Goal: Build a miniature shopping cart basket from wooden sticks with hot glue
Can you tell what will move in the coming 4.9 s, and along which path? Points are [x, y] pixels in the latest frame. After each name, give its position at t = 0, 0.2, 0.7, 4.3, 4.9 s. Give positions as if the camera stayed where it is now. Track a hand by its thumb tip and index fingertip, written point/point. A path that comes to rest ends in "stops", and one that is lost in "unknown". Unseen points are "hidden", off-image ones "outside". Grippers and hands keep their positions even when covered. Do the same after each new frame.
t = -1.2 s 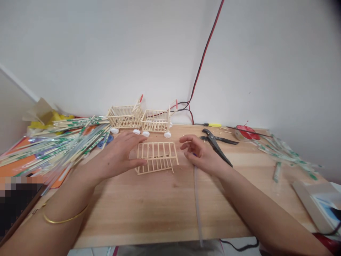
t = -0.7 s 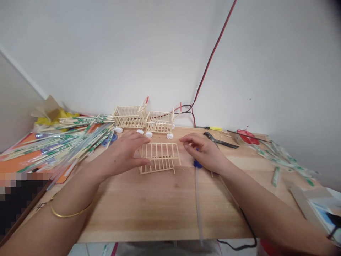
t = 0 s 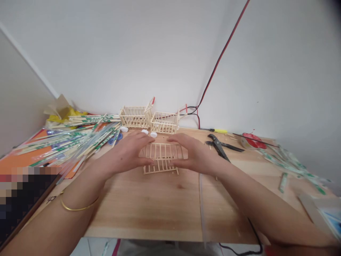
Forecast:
left hand: [155, 161]/[158, 143] [155, 162]/[158, 142] [139, 176]/[146, 151] unknown
right hand: [172, 162]/[167, 141] [166, 163]/[159, 142] [167, 162]/[160, 143] [173, 164]/[166, 147] [173, 165]/[166, 148]

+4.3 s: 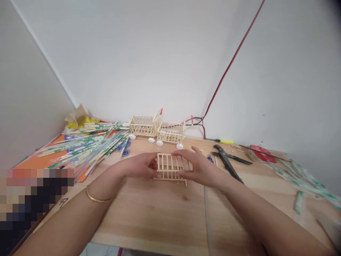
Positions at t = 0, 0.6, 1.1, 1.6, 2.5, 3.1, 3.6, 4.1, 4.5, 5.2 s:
right hand: [179, 174]/[173, 156] [179, 174]/[172, 157] [179, 174]/[172, 157] [179, 174]/[172, 157] [203, 169]/[201, 160] [234, 168]/[229, 163] [221, 180]/[219, 179] [187, 181]/[191, 181] [189, 171]/[190, 172] [198, 170]/[195, 167]

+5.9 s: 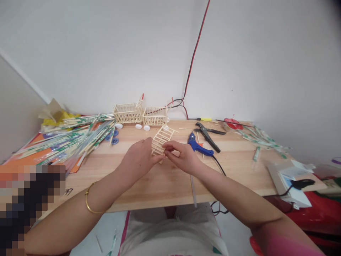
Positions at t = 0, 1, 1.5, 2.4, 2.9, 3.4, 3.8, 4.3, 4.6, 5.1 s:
left hand: [163, 156]/[154, 149] [150, 149]/[153, 145] [154, 150]/[154, 147] [155, 150]/[155, 146] [155, 150]/[154, 147] stops

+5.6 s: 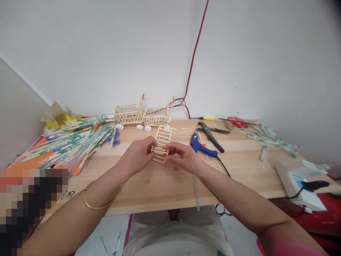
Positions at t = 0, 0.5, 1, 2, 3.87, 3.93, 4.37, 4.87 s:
wooden stick basket frame: [162, 144] [163, 144] [165, 144] [177, 168] [177, 168] [177, 168] [173, 171] [165, 171]
left hand: [152, 152]/[156, 150] [152, 152]/[155, 150] [154, 153]/[158, 143] [145, 117]/[139, 122] unknown
right hand: [166, 158]/[163, 149] [168, 157]/[164, 150] [177, 151]/[175, 138] [225, 119]/[233, 114] [197, 152]/[194, 146] [193, 156]/[189, 150] [178, 182]/[165, 186] [179, 199]/[177, 161]

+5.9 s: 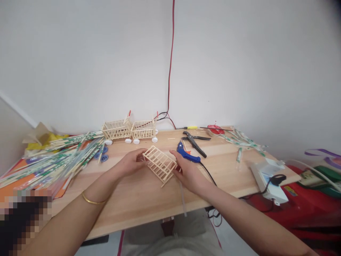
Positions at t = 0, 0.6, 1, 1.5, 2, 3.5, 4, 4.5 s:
wooden stick basket frame: [160, 164] [154, 153] stops
short wooden stick: hidden hidden hidden hidden hidden [173, 137] [164, 157] [158, 161]
left hand: [152, 164]/[154, 155] [142, 166]/[140, 161] [138, 163]/[135, 153] [145, 163]/[143, 145] [143, 164]/[144, 145] [155, 171]/[156, 166] [157, 169]/[158, 165] [156, 165]/[156, 164]
right hand: [175, 170]/[171, 152] [168, 146]/[163, 138] [173, 143]/[169, 136] [173, 144]/[170, 140] [172, 140]/[169, 138] [176, 138]/[174, 138] [168, 164]/[166, 160] [164, 163]/[161, 162]

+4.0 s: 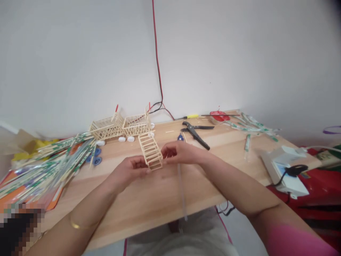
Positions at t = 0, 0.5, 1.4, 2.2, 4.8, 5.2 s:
blue hot glue gun: [182, 142] [182, 142] [183, 148] [192, 157] [186, 170] [185, 169]
short wooden stick: [159, 157] [153, 162] hidden hidden hidden hidden
left hand: [151, 172]/[153, 166] [151, 168]/[151, 165] [149, 166]/[152, 164] [148, 162]/[151, 163] stops
right hand: [164, 165]/[162, 160] [160, 164]/[157, 162] [184, 156]/[184, 149] [190, 161]/[182, 162] [186, 173]/[186, 179] [185, 172]/[182, 174]

